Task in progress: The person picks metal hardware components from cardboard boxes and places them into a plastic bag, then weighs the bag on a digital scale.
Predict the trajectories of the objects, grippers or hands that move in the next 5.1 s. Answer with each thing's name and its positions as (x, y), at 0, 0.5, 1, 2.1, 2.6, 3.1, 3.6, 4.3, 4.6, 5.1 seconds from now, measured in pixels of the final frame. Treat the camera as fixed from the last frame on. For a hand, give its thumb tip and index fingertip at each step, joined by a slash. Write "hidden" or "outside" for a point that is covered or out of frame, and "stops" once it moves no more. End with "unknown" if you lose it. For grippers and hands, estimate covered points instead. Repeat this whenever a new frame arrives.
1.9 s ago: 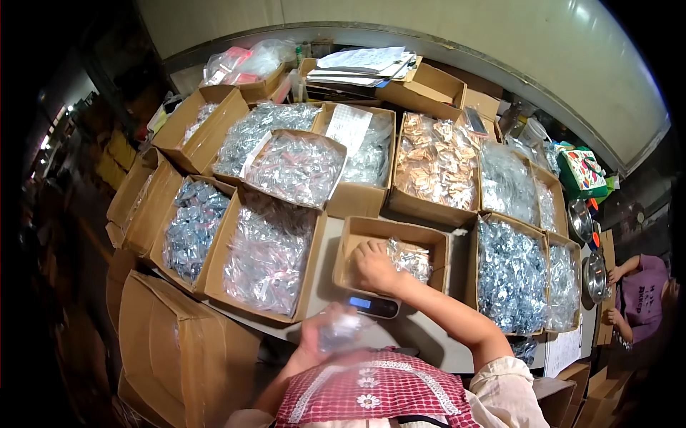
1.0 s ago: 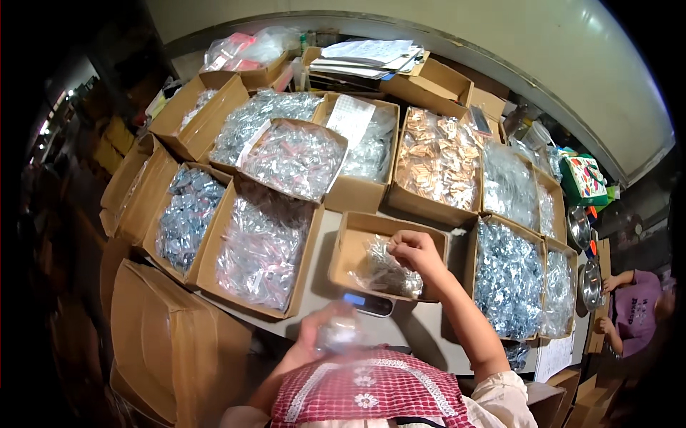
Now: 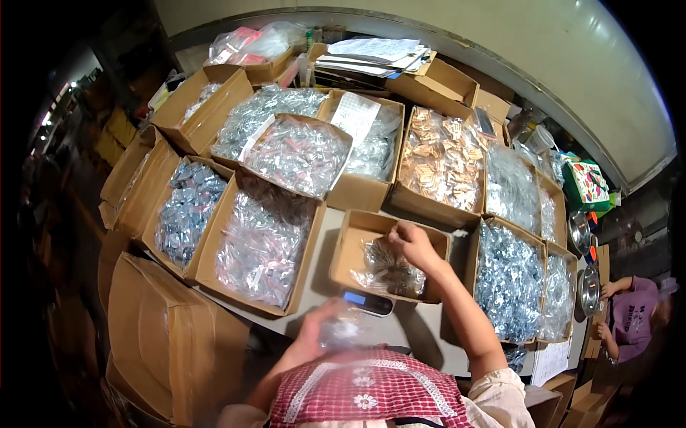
clear bags of small silver hardware: (341, 330) (344, 329) (347, 322) (327, 324) stops
small clear bag of screws: (378, 253) (374, 237) hidden (357, 241) stops
small clear bag of silver fasteners: hidden hidden hidden (381, 270) (373, 257) (386, 272) (370, 251) (361, 259) stops
left hand: (335, 303)/(342, 305) (334, 302)/(344, 304) (344, 307)/(358, 308) (320, 305)/(336, 312) stops
right hand: (389, 238)/(393, 239) (379, 241)/(387, 238) (370, 252)/(376, 247) (376, 279)/(368, 273) (382, 255)/(378, 251) (385, 278)/(381, 274) (386, 249)/(379, 237) (404, 247)/(401, 238) (420, 257)/(410, 253) (403, 273)/(390, 260)

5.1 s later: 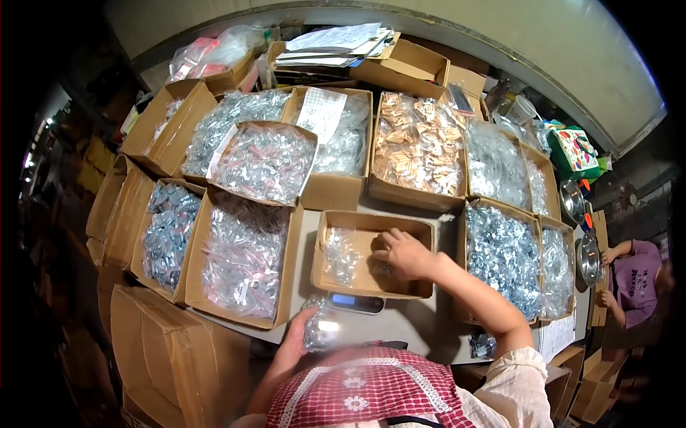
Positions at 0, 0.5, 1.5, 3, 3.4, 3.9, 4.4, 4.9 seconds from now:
small clear bag of silver fasteners: (341, 264) (341, 264) (341, 264) (350, 239) (389, 253) (389, 254) (392, 254) (394, 250)
right hand: (392, 267)/(376, 255) (393, 250)/(393, 234) (411, 243)/(405, 233) (368, 235)/(368, 229) (398, 249)/(396, 244) (404, 258)/(402, 251) (400, 244)/(393, 242) (294, 186)/(290, 169)

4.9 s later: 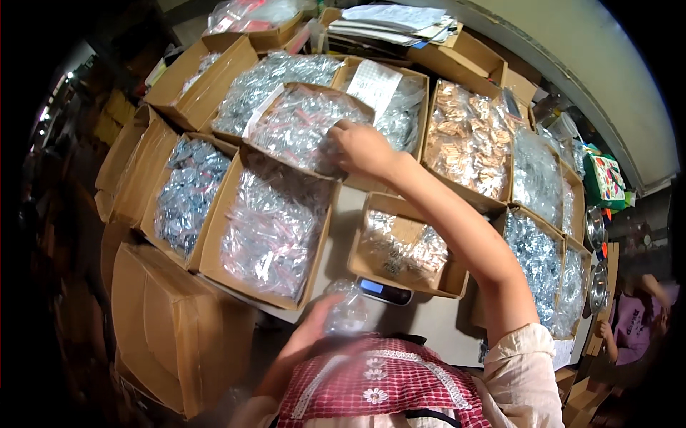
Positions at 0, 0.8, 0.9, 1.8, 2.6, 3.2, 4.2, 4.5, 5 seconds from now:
clear bags of small silver hardware: (347, 310) (329, 320) (328, 321) (352, 314) (365, 309) (321, 324) (384, 332) (395, 332) (398, 332)
small bag of metal plates: hidden hidden hidden hidden (434, 315) (436, 307) (436, 307) (437, 308) (421, 324)
left hand: (341, 294)/(355, 299) (324, 306)/(346, 313) (324, 307)/(350, 314) (342, 296)/(359, 299) (364, 298)/(373, 295) (320, 317)/(316, 280) (382, 338)/(386, 320) (398, 341)/(393, 314) (397, 336)/(394, 316)
right hand: (339, 161)/(337, 141) (331, 169)/(340, 148) (332, 167)/(341, 145) (407, 302)/(402, 300) (448, 319)/(450, 309) (457, 322)/(457, 318) (427, 347)/(431, 318) (440, 324)/(453, 306) (426, 344)/(426, 339)

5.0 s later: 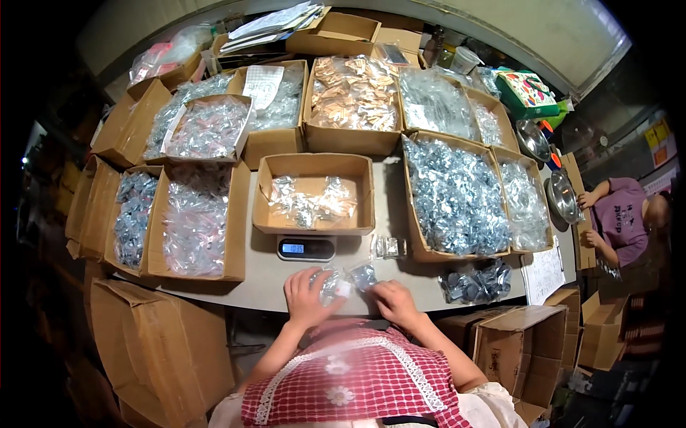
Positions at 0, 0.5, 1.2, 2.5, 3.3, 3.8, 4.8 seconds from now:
small bag of bluish metal parts: hidden (304, 285) (289, 284) (289, 284) hidden hidden hidden
small bag of shiny metal brackets: (390, 247) (384, 263) (383, 284) stops
left hand: (342, 297)/(329, 275) (312, 284)/(310, 267) (258, 270)/(264, 264) (285, 274)/(292, 270) stops
right hand: (377, 297)/(374, 291) (378, 271)/(396, 251) (406, 257)/(403, 257) (353, 197)/(342, 191) (350, 224)/(334, 217) (323, 216)/(311, 208) (315, 214)/(315, 206)

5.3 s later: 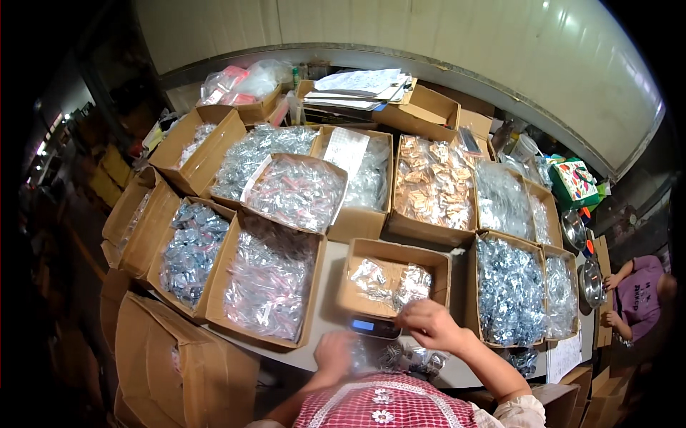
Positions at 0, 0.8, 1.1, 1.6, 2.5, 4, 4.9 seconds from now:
small bag of metal plates: (420, 361) hidden hidden hidden (416, 348) (421, 346) hidden
small bag of shiny metal brackets: (435, 364) hidden hidden hidden hidden (450, 365) (465, 366)
small bag with white part: hidden (407, 366) (406, 367) hidden hidden (420, 350) (420, 350)
left hand: (347, 340)/(352, 337) (370, 352)/(363, 336) (372, 353)/(367, 336) (369, 348)/(369, 334) (361, 348)/(366, 341) (346, 358)/(348, 343) (348, 331)/(365, 323)
right hand: (413, 328)/(403, 324) (414, 366)/(407, 352) (414, 365)/(410, 352) (411, 359)/(408, 346) (433, 349)/(433, 336) (440, 376)/(454, 356) (423, 359)/(422, 346)

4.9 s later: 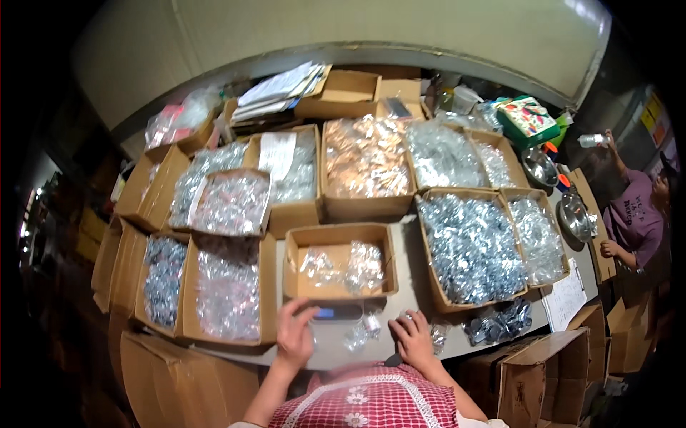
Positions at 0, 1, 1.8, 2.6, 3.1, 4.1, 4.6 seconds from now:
clear bags of small silver hardware: (355, 338) hidden (339, 336) stops
left hand: (302, 322)/(313, 310) (364, 351)/(369, 351) (326, 341)/(334, 340) (318, 309)/(330, 302) (354, 263)/(348, 262) (348, 264)/(351, 260) (317, 280)/(319, 256)

